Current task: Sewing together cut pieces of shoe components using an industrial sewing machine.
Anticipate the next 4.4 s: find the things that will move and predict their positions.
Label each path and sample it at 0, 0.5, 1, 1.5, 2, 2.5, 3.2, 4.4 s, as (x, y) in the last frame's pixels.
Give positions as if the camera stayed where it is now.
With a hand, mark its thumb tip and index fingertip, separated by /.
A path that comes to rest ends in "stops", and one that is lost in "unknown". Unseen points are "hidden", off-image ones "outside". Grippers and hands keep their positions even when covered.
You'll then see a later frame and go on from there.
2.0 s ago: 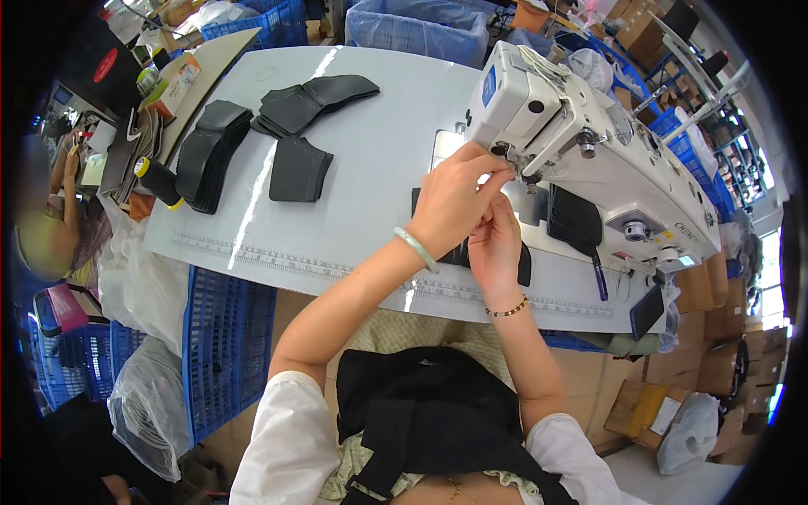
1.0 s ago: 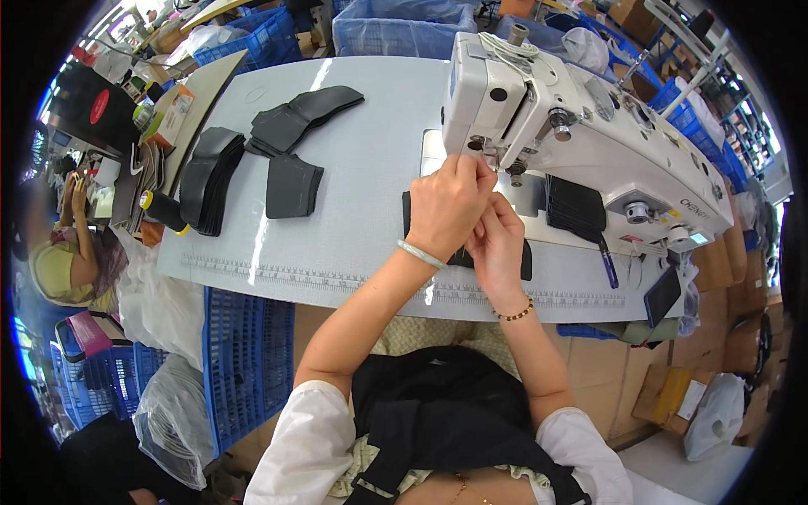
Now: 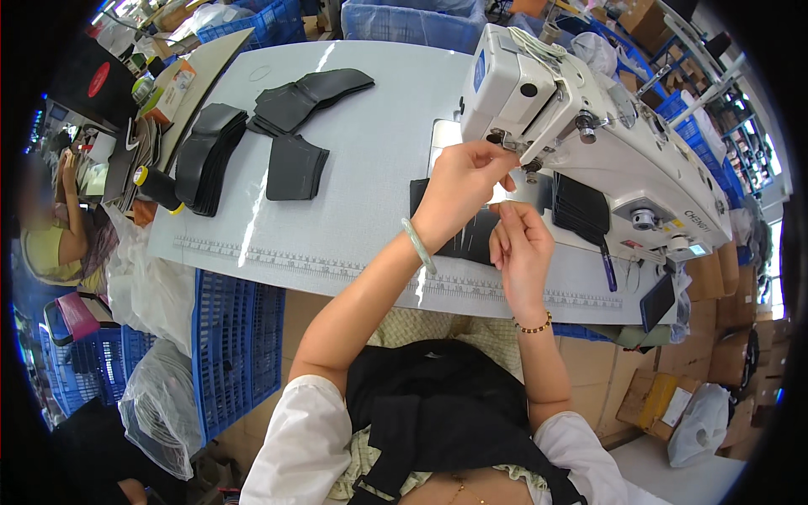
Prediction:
purple thread snips: (609, 268) (609, 268) (609, 268) (609, 268) (609, 268) (609, 268) (609, 268) (570, 298)
left hand: (510, 161)/(510, 166) (468, 181)/(462, 175) (464, 187)/(485, 171) (469, 179)/(477, 166) (478, 177)/(488, 168) (470, 197)/(486, 186) (452, 269)/(469, 257) (459, 241)/(462, 237)
right hand: (507, 206)/(489, 210) (484, 188)/(471, 192) (480, 180)/(470, 183) (484, 172)/(476, 180) (495, 172)/(488, 182) (492, 196)/(483, 202) (473, 276)/(473, 280) (567, 302)/(572, 291)

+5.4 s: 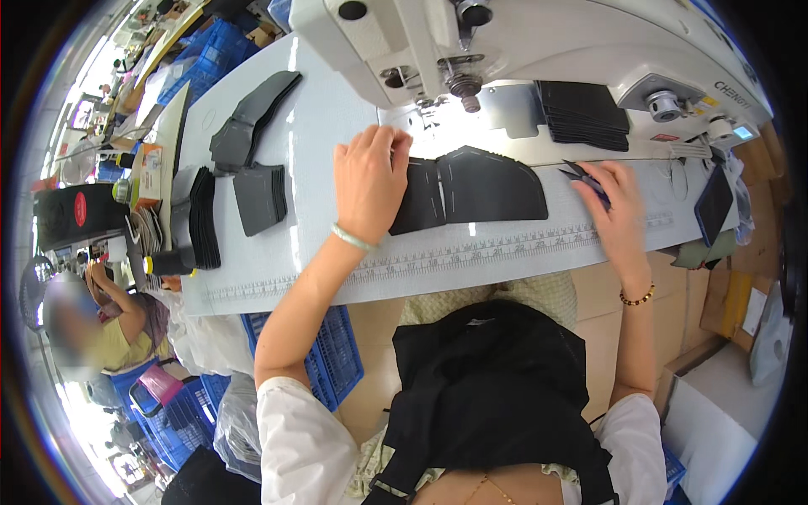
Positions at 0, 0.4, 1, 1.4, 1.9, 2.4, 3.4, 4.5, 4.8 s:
left hand: (409, 146)/(403, 150) (417, 128)/(412, 130) (413, 121)/(405, 126) (416, 121)/(405, 123) (414, 116)/(402, 117) (413, 117)/(402, 119) (418, 115)/(408, 117) (405, 130)/(395, 118) (452, 185)/(468, 164)
right hand: (575, 186)/(582, 170) (489, 143)/(487, 131) (454, 103)/(454, 102) (452, 105)/(451, 102) (452, 105)/(451, 104) (455, 104)/(444, 100) (426, 112)/(445, 110) (489, 144)/(492, 155) (498, 200)/(503, 203)

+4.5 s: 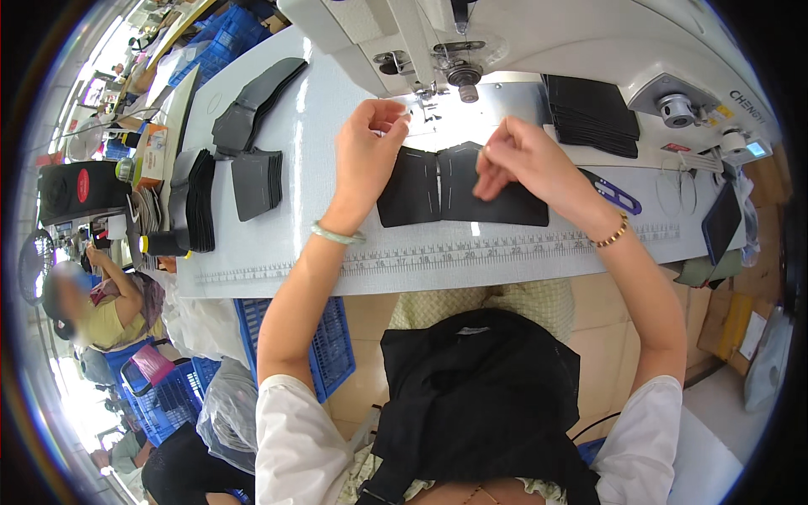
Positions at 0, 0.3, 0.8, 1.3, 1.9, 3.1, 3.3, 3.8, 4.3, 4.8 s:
left hand: (408, 119)/(399, 107) (452, 179)/(470, 157) (442, 157)/(437, 148) (420, 136)/(412, 132) (424, 137)/(416, 133) (427, 123)/(421, 122) stops
right hand: (494, 139)/(497, 151) (499, 198)/(504, 202) (478, 124)/(477, 135) (462, 118)/(466, 116) (440, 132)/(449, 133) (454, 110)/(487, 112) (460, 111)/(477, 112) (460, 112)/(477, 112) (451, 107)/(492, 117) (459, 111)/(481, 114)

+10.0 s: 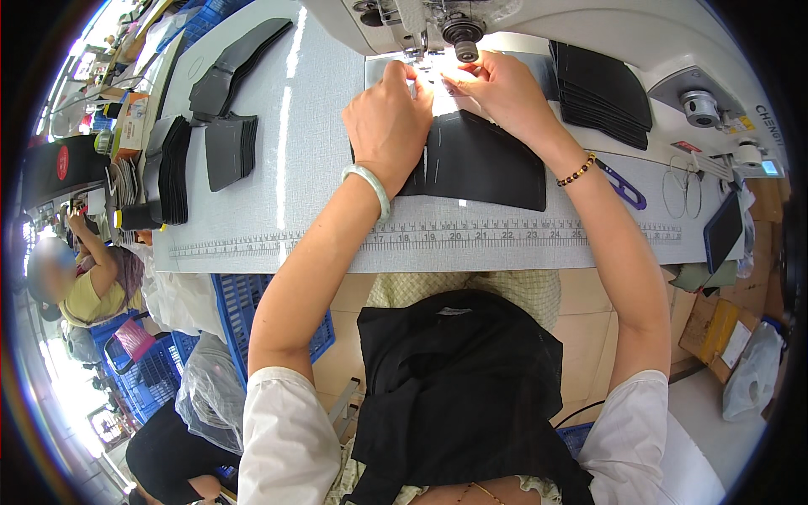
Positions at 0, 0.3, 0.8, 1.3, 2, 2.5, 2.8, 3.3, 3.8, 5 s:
right hand: (450, 80)/(466, 84) (449, 83)/(467, 87) (448, 81)/(466, 83) (444, 72)/(448, 67) (443, 81)/(441, 76) (436, 81)/(437, 72) (436, 81)/(447, 74) (437, 80)/(441, 75) (435, 77)/(440, 74) (466, 47)/(472, 66)

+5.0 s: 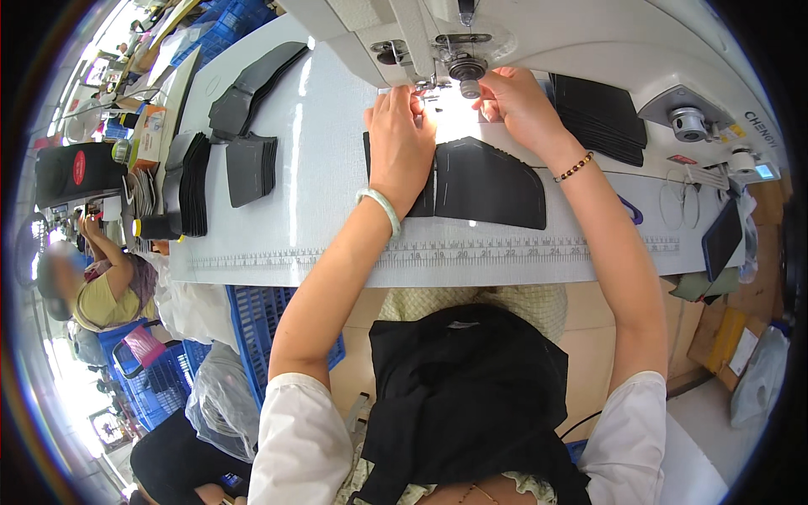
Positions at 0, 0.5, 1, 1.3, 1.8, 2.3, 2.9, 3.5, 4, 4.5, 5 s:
purple thread snips: (627, 208) (627, 208) (627, 208) (627, 208) (627, 208) (627, 208) (627, 208) (538, 178) (473, 137) (501, 159) (605, 195)
left hand: (424, 113)/(416, 102) (414, 111)/(415, 98) (446, 131)/(436, 134) (440, 144)/(431, 146) (401, 103)/(395, 101) (395, 93)/(396, 84) (422, 196)/(433, 156) (425, 195)/(452, 171) (425, 200)/(451, 177) (422, 198)/(451, 176) (417, 209)/(424, 159)
right hand: (470, 76)/(476, 93) (477, 84)/(480, 96) (457, 166)/(461, 177) (472, 139)/(457, 134) (468, 146)/(434, 122) (475, 152)/(457, 130) (477, 230)/(480, 174) (539, 192)/(539, 166) (484, 151)/(471, 131) (509, 174)/(503, 145) (490, 250)/(488, 189)

